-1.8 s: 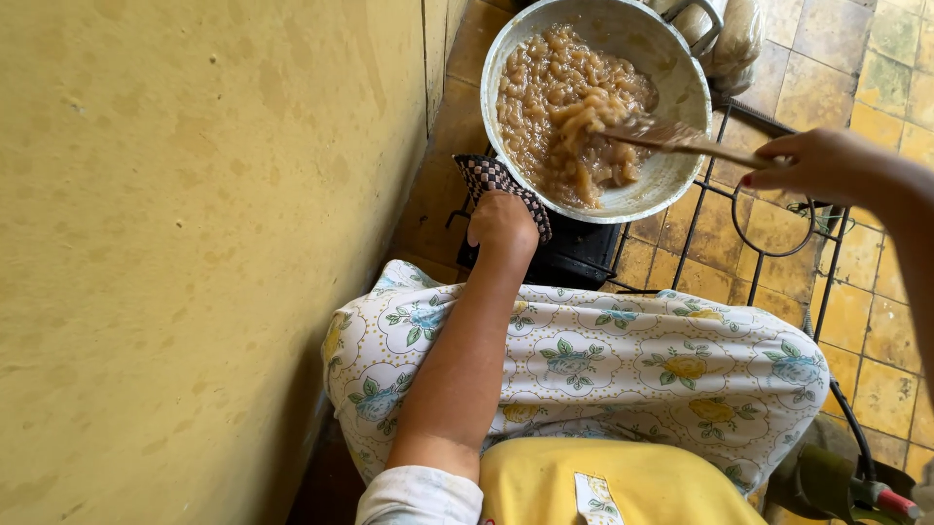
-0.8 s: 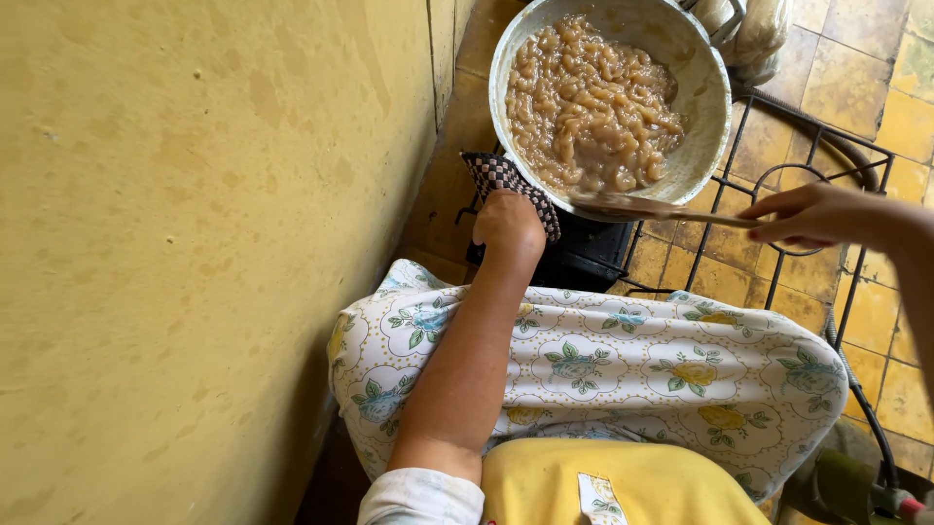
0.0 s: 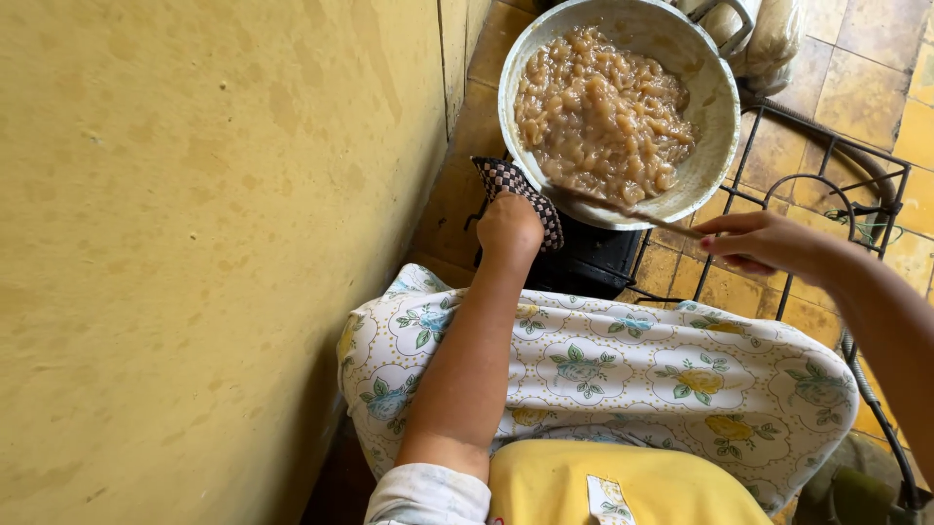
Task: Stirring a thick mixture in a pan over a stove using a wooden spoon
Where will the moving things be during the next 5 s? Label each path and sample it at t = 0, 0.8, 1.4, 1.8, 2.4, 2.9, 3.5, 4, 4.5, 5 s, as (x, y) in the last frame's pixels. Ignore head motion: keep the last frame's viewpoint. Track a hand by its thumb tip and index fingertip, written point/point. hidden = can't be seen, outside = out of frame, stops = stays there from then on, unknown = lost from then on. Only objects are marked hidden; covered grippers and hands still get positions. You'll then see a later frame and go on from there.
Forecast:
wooden spoon: (630, 213) (577, 180) (633, 96) (650, 85) (669, 106) (726, 101) (728, 133) (729, 141) (734, 137) (743, 137)
left hand: (521, 203)/(507, 211) (516, 205)/(505, 209) (529, 211)/(509, 216) (522, 211)/(504, 214) (526, 209)/(506, 213) (523, 226)/(509, 232) (539, 275)/(519, 264) (492, 256)/(470, 245) (506, 235)/(483, 230) (514, 193)/(512, 201)
right hand: (705, 243)/(689, 236) (606, 213)/(603, 210) (633, 113)/(631, 122) (656, 134)/(666, 130) (691, 154)/(694, 147) (776, 161)/(786, 156) (756, 187)/(760, 183) (758, 195)/(764, 183) (762, 189)/(769, 178) (771, 196)/(777, 171)

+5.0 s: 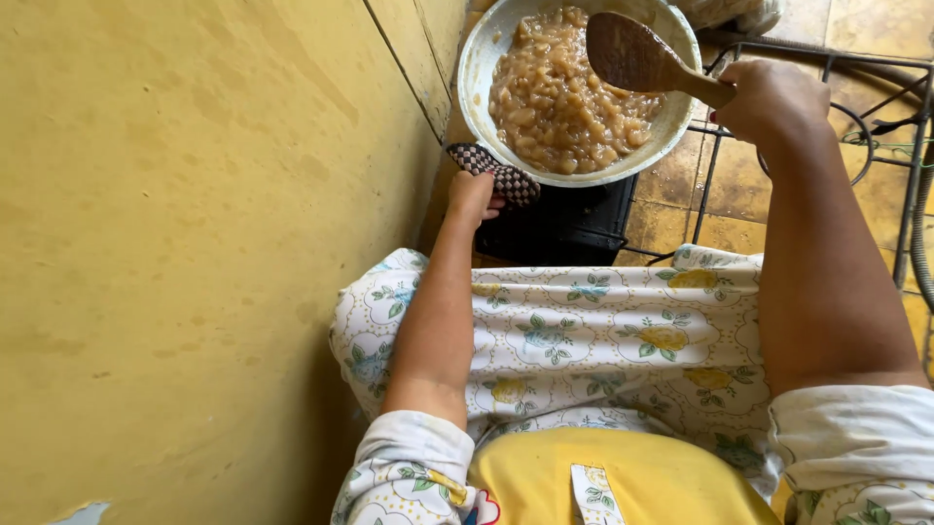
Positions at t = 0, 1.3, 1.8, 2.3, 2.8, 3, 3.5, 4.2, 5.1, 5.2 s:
wooden spoon: (676, 73) (673, 80) (661, 80) (659, 77) (657, 79) (660, 79) (668, 76) (637, 92) (614, 88) (599, 100)
left hand: (491, 177)/(495, 186) (496, 160)/(506, 159) (496, 158)/(507, 157) (496, 143)/(503, 146) (490, 146)/(500, 146) (489, 168)/(501, 166) (485, 174)/(488, 185) (477, 179)/(466, 188) stops
right hand: (716, 119)/(719, 95) (718, 139)/(722, 124) (704, 133)/(710, 116) (703, 132)/(716, 113) (703, 135)/(710, 119) (702, 127)/(709, 114) (707, 112)/(714, 101) (676, 108)/(674, 100) (665, 114)/(644, 80) (644, 123)/(619, 103)

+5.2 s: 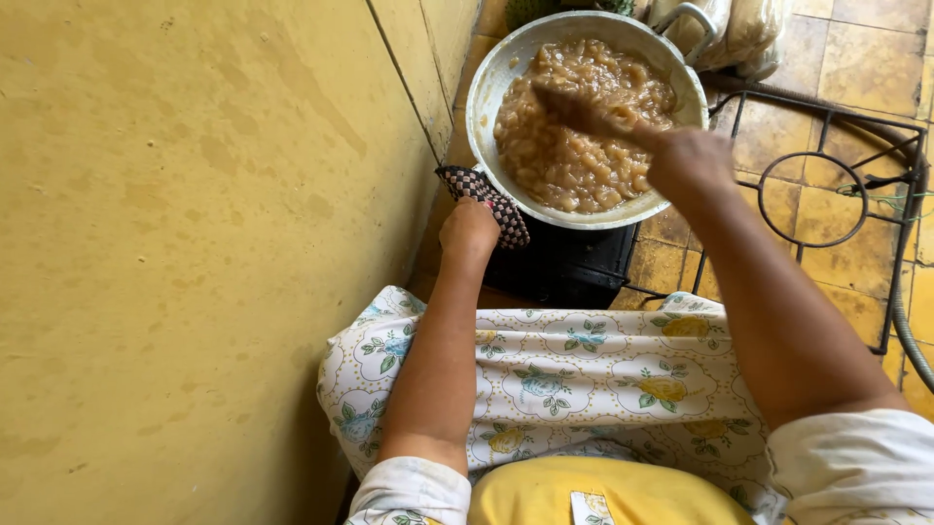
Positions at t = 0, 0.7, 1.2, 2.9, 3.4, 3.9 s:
wooden spoon: (609, 124) (630, 151) (623, 168) (512, 155) stops
right hand: (661, 159)/(635, 135) (692, 170)/(670, 155) (691, 218)/(669, 186) (920, 475)/(905, 469) outside (931, 493)/outside

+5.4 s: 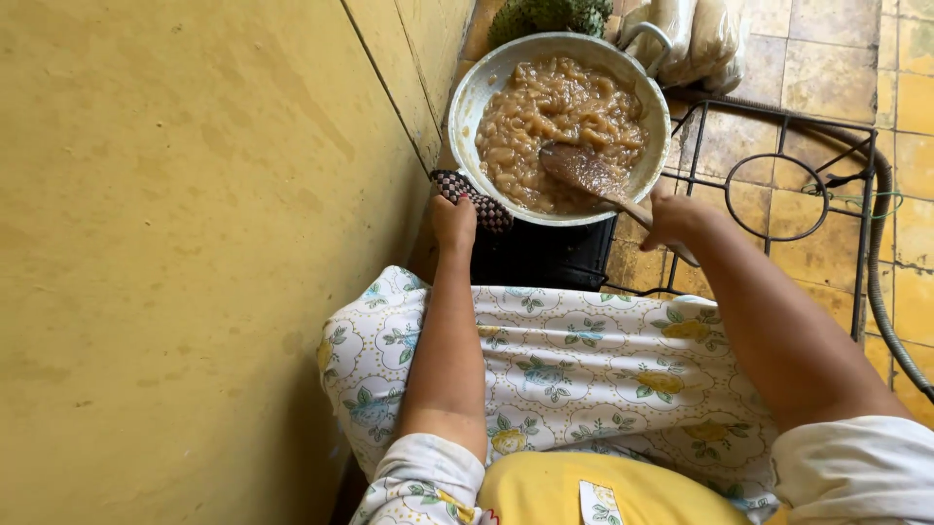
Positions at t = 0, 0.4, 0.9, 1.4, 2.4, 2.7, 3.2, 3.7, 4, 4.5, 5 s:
wooden spoon: (614, 197) (619, 163) (607, 145) (684, 130) (659, 85) (587, 76) (643, 74) (620, 139) (661, 114) (628, 196) (602, 158)
left hand: (461, 199)/(448, 200) (460, 204)/(452, 209) (465, 204)/(448, 213) (465, 205)/(453, 212) (468, 205)/(455, 210) (469, 205)/(455, 209) (469, 203)/(454, 209) (487, 216)/(458, 211) stops
right hand: (644, 254)/(656, 218) (663, 178)/(657, 175) (645, 165)/(639, 154) (717, 141)/(723, 153) (692, 87)/(698, 102) (625, 68)/(615, 72) (703, 76)/(689, 64) (642, 166)/(645, 151) (704, 142)/(705, 115) (634, 224)/(641, 204) (604, 162)/(614, 162)

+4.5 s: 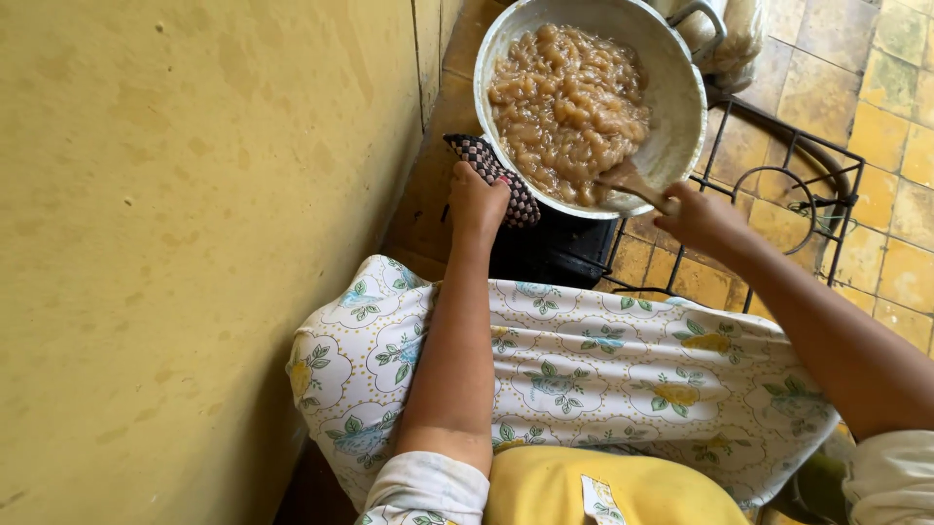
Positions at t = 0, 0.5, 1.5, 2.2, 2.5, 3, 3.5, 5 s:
wooden spoon: (639, 188) (620, 141) (675, 137) (583, 169) (607, 122) (559, 129) (620, 183) (649, 183)
left hand: (499, 183)/(475, 173) (494, 182)/(470, 173) (486, 178)/(464, 173) (488, 176)/(469, 172) (490, 179)/(470, 173) (489, 180)/(472, 173) (482, 173)/(464, 177) (485, 173)/(467, 175)
right hand: (653, 224)/(662, 202) (635, 150)/(641, 151) (756, 143)/(745, 140) (618, 188)/(620, 187) (658, 120)/(666, 128) (604, 138)/(616, 144) (701, 169)/(708, 166) (740, 175)/(728, 178)

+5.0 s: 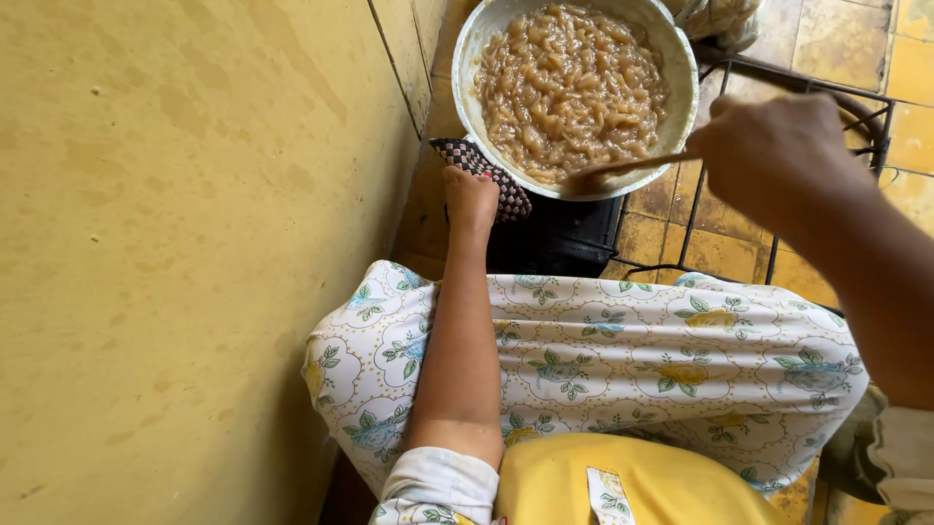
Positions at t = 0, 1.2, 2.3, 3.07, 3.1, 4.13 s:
wooden spoon: (636, 165) (578, 133) (574, 164) (590, 95) (596, 96) (598, 91)
right hand: (726, 144)/(717, 148) (628, 132)/(642, 134) (632, 163)/(643, 171) (646, 86)/(657, 97) (657, 87)/(669, 99) (648, 85)/(662, 88)

